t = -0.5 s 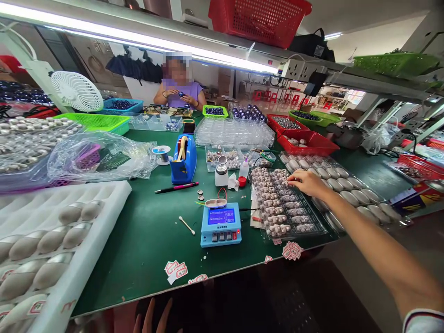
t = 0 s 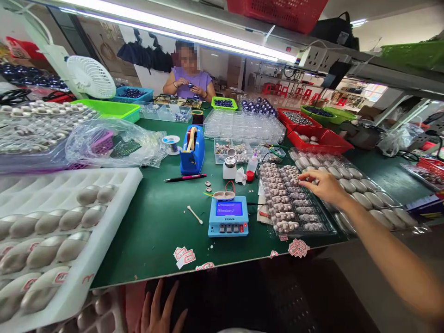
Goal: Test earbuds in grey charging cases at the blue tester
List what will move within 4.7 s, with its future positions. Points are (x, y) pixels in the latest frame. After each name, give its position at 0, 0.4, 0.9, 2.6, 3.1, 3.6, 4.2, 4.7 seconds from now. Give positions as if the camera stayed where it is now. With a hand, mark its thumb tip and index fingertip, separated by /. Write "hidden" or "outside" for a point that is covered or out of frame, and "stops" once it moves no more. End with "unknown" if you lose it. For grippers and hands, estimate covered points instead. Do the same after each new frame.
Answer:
grey oval earbud charging case: hidden outside outside outside outside outside (169, 263) (184, 245)
left hand: (180, 304)/(176, 282) (182, 307)/(179, 281) (179, 311)/(176, 283) outside outside unknown
right hand: (299, 181)/(298, 181) (221, 263)/(222, 270) (203, 264)/(204, 267) unknown

